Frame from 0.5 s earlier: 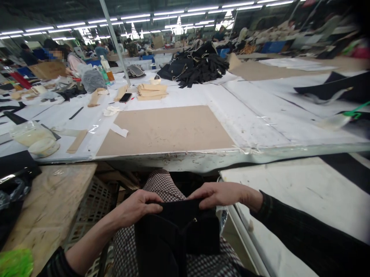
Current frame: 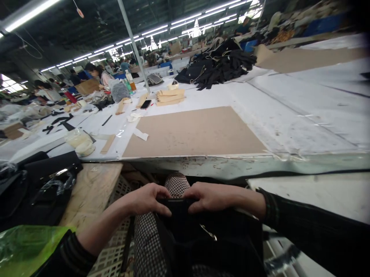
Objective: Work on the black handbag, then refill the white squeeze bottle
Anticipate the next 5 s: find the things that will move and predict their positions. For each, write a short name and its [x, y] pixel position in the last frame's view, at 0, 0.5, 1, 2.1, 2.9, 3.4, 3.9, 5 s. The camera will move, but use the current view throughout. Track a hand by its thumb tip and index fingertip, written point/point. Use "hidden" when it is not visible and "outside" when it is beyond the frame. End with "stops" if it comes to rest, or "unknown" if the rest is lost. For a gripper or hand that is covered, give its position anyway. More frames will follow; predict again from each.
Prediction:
black handbag: [205, 240] [208, 239] [212, 243] [212, 244] [210, 231] [187, 223] [190, 226] [205, 239]
left hand: [171, 219]/[173, 209] [175, 207]/[174, 208] [176, 207]/[174, 211] [174, 206]/[174, 208] [173, 208]/[174, 210] [166, 214]/[158, 217] [166, 216]/[171, 202] [178, 253]/[175, 213]
right hand: [193, 215]/[186, 214] [183, 216]/[185, 210] [180, 209]/[190, 210] [188, 208]/[196, 210] [184, 207]/[192, 209] [191, 207]/[196, 215] [201, 213]/[196, 214] [201, 195]/[192, 189]

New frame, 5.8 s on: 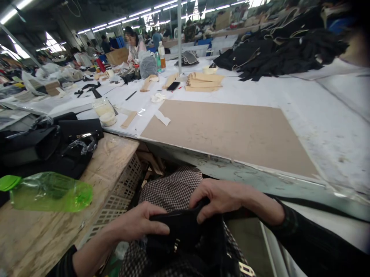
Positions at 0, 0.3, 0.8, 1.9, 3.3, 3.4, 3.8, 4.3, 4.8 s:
black handbag: [188, 240] [191, 241] [188, 225] [186, 231] [186, 239] [186, 240] [188, 242] [187, 241] [191, 241]
left hand: [170, 233]/[170, 236] [178, 227]/[177, 227] [171, 216]/[167, 221] [165, 206]/[168, 209] [162, 211]/[165, 213] [162, 211]/[165, 213] [162, 211]/[166, 211] [163, 211]/[169, 211] [164, 212]/[170, 213]
right hand: [198, 225]/[193, 217] [180, 230]/[190, 218] [192, 200]/[199, 203] [184, 202]/[193, 203] [180, 204]/[176, 207] [181, 206]/[176, 208] stops

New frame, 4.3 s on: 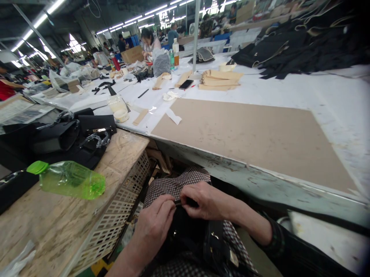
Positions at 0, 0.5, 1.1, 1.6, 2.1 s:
left hand: [172, 209]/[177, 209] [173, 210]/[178, 211] [172, 206]/[175, 212] [173, 204]/[176, 211] [169, 198]/[173, 193]
right hand: [190, 205]/[185, 207] [192, 206]/[187, 209] [191, 206]/[186, 206] [190, 205]/[186, 204] [188, 203]/[179, 197]

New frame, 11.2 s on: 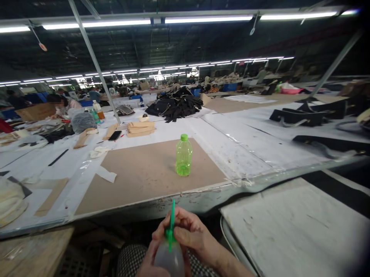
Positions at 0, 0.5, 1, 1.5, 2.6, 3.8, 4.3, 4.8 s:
green plastic bottle: [184, 157] [184, 157] [184, 157] [184, 157] [188, 160] [177, 242] [172, 251] [175, 247]
green bottle cap: [184, 137] [184, 137] [184, 137] [184, 137] [183, 143] hidden [154, 249] [156, 235]
white squeeze bottle: hidden [169, 243] [166, 241] [137, 177] stops
green nozzle cap: [171, 229] [172, 219] [183, 203] [214, 166] [209, 168] stops
right hand: [176, 233]/[167, 226] [168, 229]/[166, 223] [186, 205]/[180, 200] [210, 170]/[212, 170] [177, 164]/[189, 144] unknown

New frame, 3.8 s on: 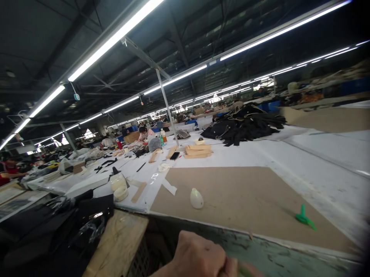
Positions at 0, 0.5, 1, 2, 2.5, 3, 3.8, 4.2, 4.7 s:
green plastic bottle: [243, 272] [237, 267] outside outside outside outside [265, 243] [260, 239] [261, 238]
green bottle cap: hidden [217, 259] [218, 251] [226, 240] [187, 216] [168, 204] stops
white squeeze bottle: [197, 199] [197, 199] [197, 199] [197, 199] [197, 199] [198, 196] [214, 266] stops
left hand: [226, 263]/[216, 268] outside/[226, 260] [228, 269]/[232, 250] [226, 242]/[227, 236] [179, 196]/[177, 194] [204, 202]/[195, 192] outside/[214, 245] stops

